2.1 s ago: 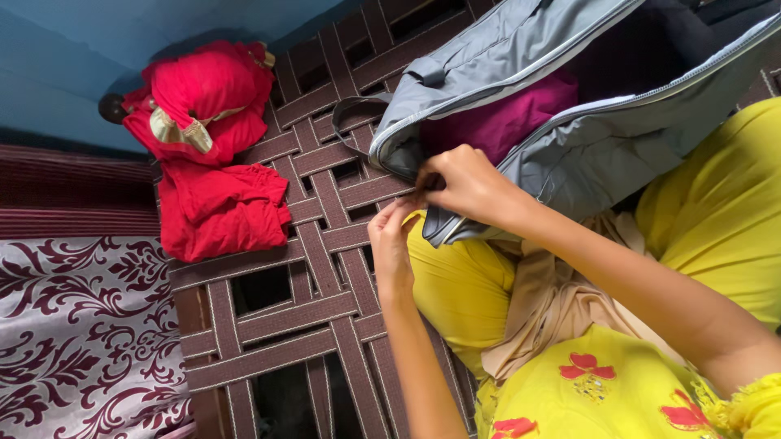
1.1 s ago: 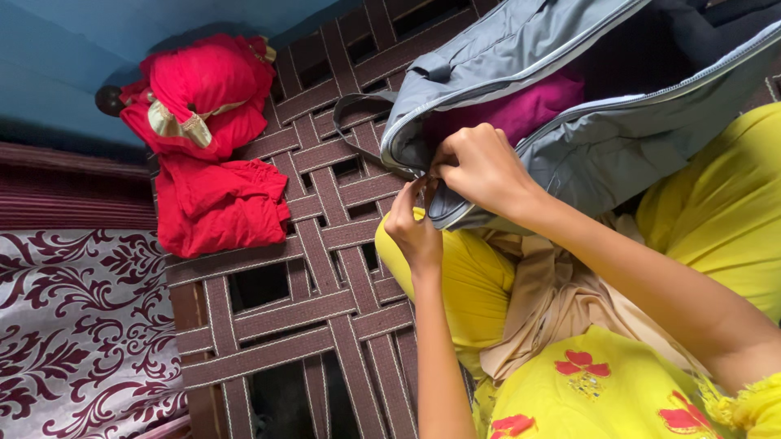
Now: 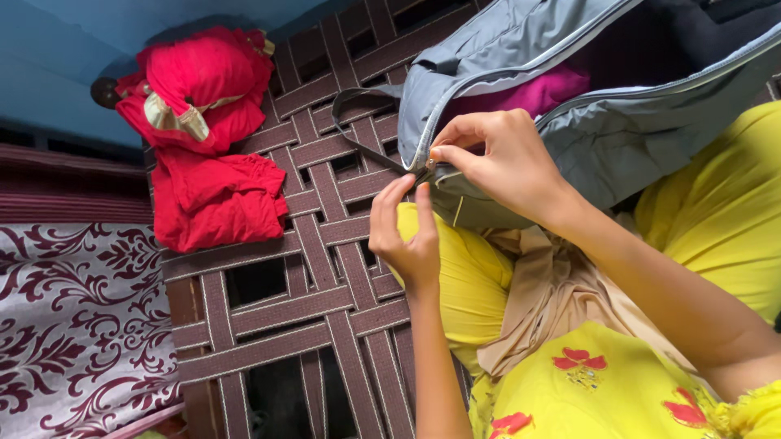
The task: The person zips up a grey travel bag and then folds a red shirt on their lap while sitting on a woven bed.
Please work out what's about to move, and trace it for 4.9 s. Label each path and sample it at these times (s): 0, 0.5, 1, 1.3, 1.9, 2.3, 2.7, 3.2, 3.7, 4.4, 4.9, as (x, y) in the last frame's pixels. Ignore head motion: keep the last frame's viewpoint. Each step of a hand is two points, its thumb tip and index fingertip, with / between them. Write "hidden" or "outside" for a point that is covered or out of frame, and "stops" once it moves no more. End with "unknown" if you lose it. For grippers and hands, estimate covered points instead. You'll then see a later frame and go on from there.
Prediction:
grey travel bag: (586, 98) (579, 94) (582, 95) (582, 97) (584, 108) (575, 106) (569, 107) (580, 108) (607, 106) (601, 107) (573, 123)
left hand: (420, 188)/(408, 179) (423, 182)/(414, 165) (423, 178)/(413, 176) (423, 184)/(412, 181) (418, 201)/(407, 197) (415, 202)/(405, 198) (410, 201)/(401, 198) (407, 204)/(400, 200) (409, 203)/(400, 199) (531, 177)/(524, 173) (765, 29)/outside
right hand: (439, 150)/(434, 143) (439, 151)/(434, 152) (446, 149)/(446, 144) (463, 140)/(462, 136) (555, 95)/(557, 92) (544, 101)/(546, 99) (567, 89)/(568, 90) (779, 21)/(769, 17) outside outside outside

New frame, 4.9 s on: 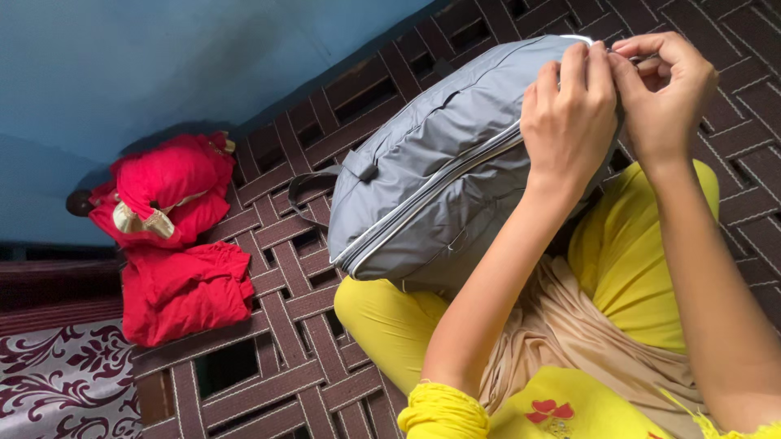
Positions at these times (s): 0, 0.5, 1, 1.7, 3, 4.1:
grey travel bag: (478, 165) (485, 159) (484, 162) (490, 152) (474, 147) (470, 144)
left hand: (596, 74)/(591, 40) (598, 76)/(601, 88) (590, 78)/(592, 91) (557, 141)/(490, 94) (478, 140)/(393, 97) (476, 163)/(394, 92)
right hand: (608, 51)/(615, 52) (636, 27)/(643, 33) (616, 50)/(618, 48) (649, 26)/(645, 31) (461, 107)/(458, 64) (462, 106)/(458, 64)

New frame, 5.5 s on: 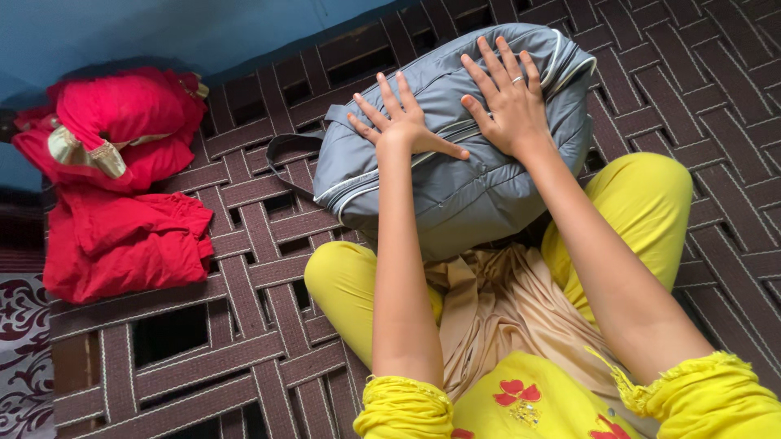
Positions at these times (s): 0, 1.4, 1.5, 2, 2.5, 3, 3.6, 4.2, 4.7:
grey travel bag: (456, 140) (471, 144) (471, 144) (469, 145) (473, 150) (479, 153) (475, 146) stops
left hand: (465, 160)/(393, 74) (472, 163)/(403, 77) (472, 163)/(403, 77) (470, 167)/(399, 81) (474, 166)/(401, 84) (479, 170)/(409, 94) (463, 62)/(398, 63) (465, 63)/(428, 81) (351, 93)/(324, 106)

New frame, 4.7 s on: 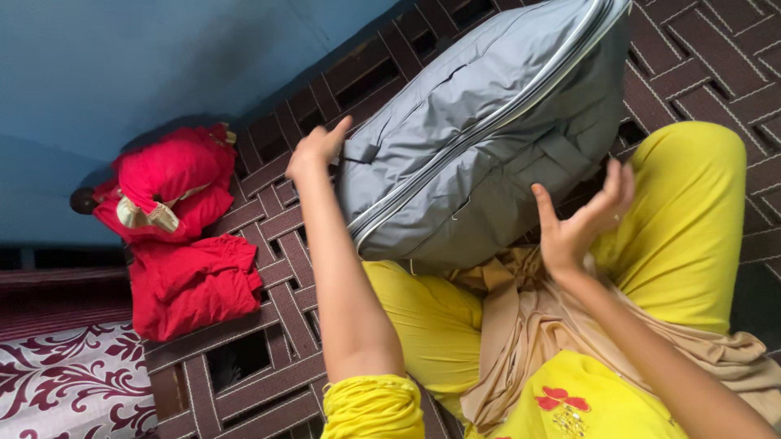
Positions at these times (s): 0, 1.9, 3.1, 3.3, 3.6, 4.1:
grey travel bag: (488, 137) (505, 134) (479, 155) (479, 156) (486, 151) (483, 163)
left hand: (348, 120)/(327, 137) outside (424, 133)/(413, 137) (477, 178)/(443, 170) (401, 174)/(386, 159) (376, 64)/(334, 54)
right hand: (543, 185)/(628, 172) (565, 249)/(553, 269) (461, 108)/(440, 83) (436, 134)/(423, 121) (458, 180)/(439, 160) (551, 285)/(558, 273)

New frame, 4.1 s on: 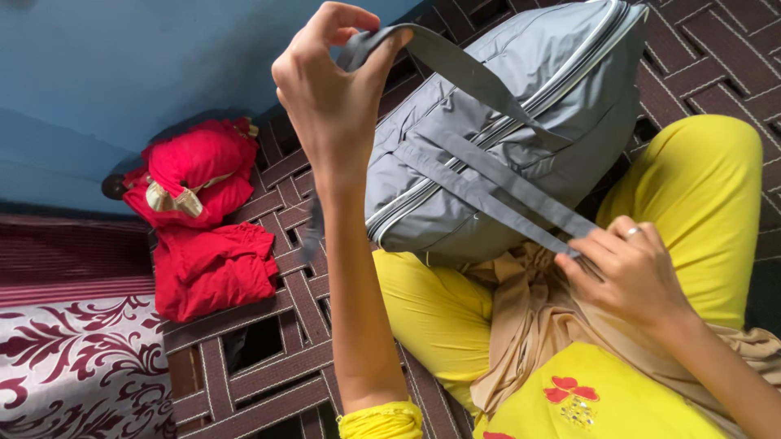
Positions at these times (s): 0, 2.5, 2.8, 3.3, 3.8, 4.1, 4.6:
grey travel bag: (503, 132) (490, 149) (490, 140) (494, 136) (493, 138) (502, 136) (504, 132)
left hand: (402, 29)/(363, 20) (463, 138)/(452, 90) (460, 131)/(451, 108) (449, 153)/(419, 133) (426, 35)/(406, 71) (410, 34)/(394, 64) (411, 45)/(388, 87)

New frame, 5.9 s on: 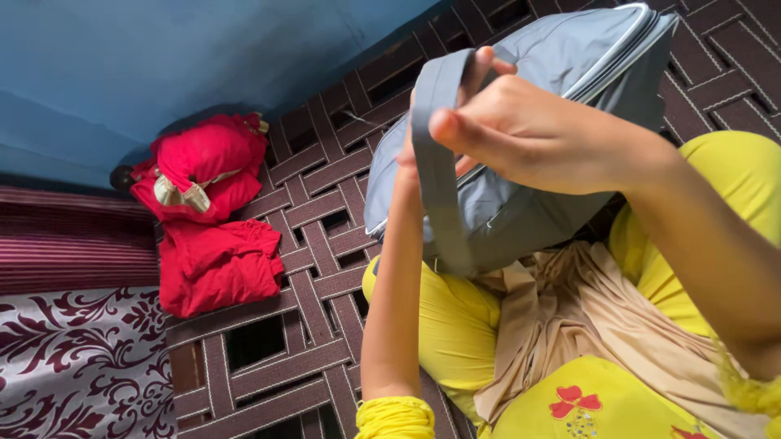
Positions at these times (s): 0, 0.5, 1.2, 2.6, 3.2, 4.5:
grey travel bag: (525, 140) (524, 144) (518, 155) (520, 155) (524, 151) (538, 137)
left hand: (480, 82)/(487, 87) (456, 85)/(466, 67) (471, 143)/(481, 142) (347, 170)/(345, 166) (488, 120)/(498, 93) (500, 116)/(502, 128)
right hand: (458, 127)/(429, 159) (496, 122)/(505, 128) (494, 137)/(472, 119) (624, 57)/(619, 53) (516, 138)/(502, 101) (546, 231)/(555, 214)

